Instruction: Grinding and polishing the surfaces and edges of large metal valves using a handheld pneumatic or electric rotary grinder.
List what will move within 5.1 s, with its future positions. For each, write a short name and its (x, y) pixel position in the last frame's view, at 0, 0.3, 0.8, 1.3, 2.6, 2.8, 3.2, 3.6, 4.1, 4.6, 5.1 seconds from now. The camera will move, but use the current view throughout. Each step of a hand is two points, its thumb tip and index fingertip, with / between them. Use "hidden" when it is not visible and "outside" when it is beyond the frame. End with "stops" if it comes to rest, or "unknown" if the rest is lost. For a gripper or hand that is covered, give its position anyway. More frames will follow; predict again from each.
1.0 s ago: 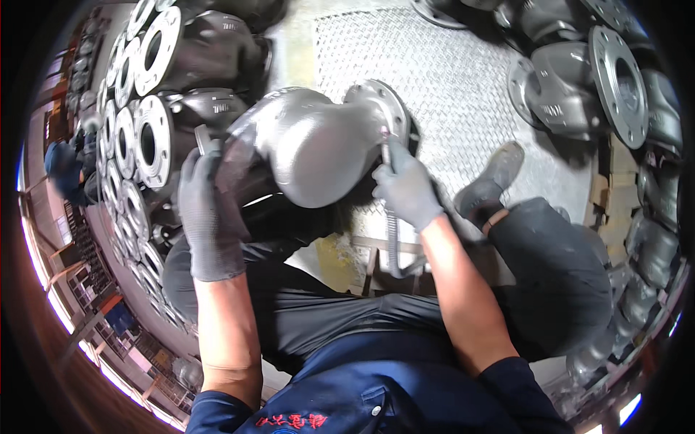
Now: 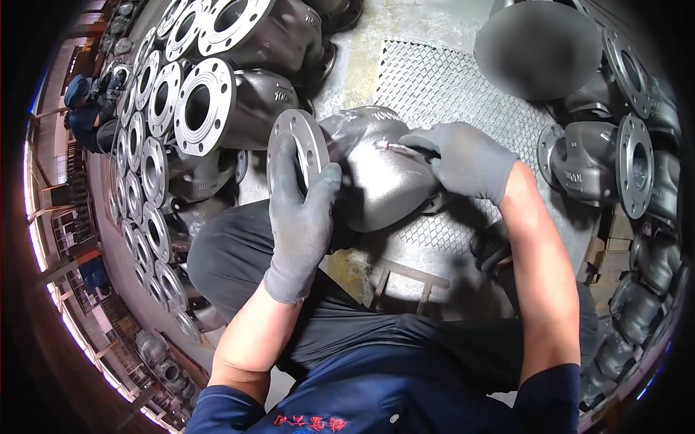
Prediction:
large flanged metal valve body: (358, 168) (360, 169) (358, 165) (344, 166) (384, 175) (383, 183) (384, 183) (375, 177) (367, 176) (379, 170) (418, 114)
pneumatic rotary grinder with hose: (410, 152) (409, 157) (397, 146) (404, 132) (521, 188) (521, 187) (508, 191) (442, 178) (431, 173) (473, 178) (522, 179)
left hand: (330, 172)/(288, 138) (335, 173)/(291, 138) (305, 164)/(296, 135) (258, 154)/(269, 144) (347, 233)/(349, 172) (348, 243)/(345, 191) (332, 233)/(330, 192) (313, 217)/(321, 189) (322, 226)/(316, 187) (332, 212)/(338, 175) (375, 78)/(348, 41)
right hand: (438, 166)/(403, 151) (434, 164)/(398, 150) (415, 152)/(385, 140) (429, 143)/(406, 126) (523, 208)/(524, 179) (523, 206)/(524, 175) (512, 209)/(508, 179) (454, 194)/(437, 169) (447, 185)/(429, 168) (481, 194)/(470, 168) (522, 197)/(525, 172)

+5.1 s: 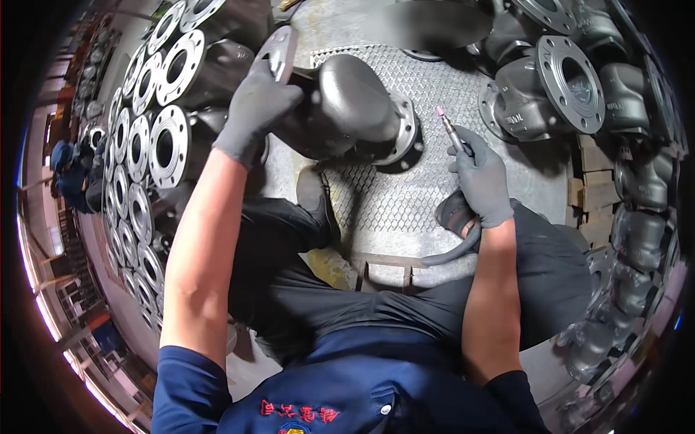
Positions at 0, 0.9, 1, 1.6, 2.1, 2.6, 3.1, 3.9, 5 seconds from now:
large flanged metal valve body: (339, 109) (315, 166) (317, 170) (317, 175) (316, 175) (320, 173) (314, 167) (313, 165) (301, 170)
pneumatic rotary grinder with hose: (455, 137) (428, 161) (427, 166) (409, 174) (412, 169) (412, 174) (388, 169) (365, 169) (340, 172)
left hand: (291, 90)/(267, 67) (265, 180)/(259, 167) (262, 189)/(258, 177) (282, 190)/(266, 166) (281, 189)/(263, 168) (280, 188)/(264, 169) (272, 169)/(255, 153) (267, 138)/(251, 136) (265, 144)/(256, 134)
right hand: (459, 152)/(456, 129) (436, 171)/(430, 149) (433, 176)/(427, 155) (412, 180)/(402, 162) (416, 177)/(406, 158) (414, 179)/(405, 160) (399, 174)/(386, 163) (379, 172)/(367, 162) (366, 173)/(343, 164)

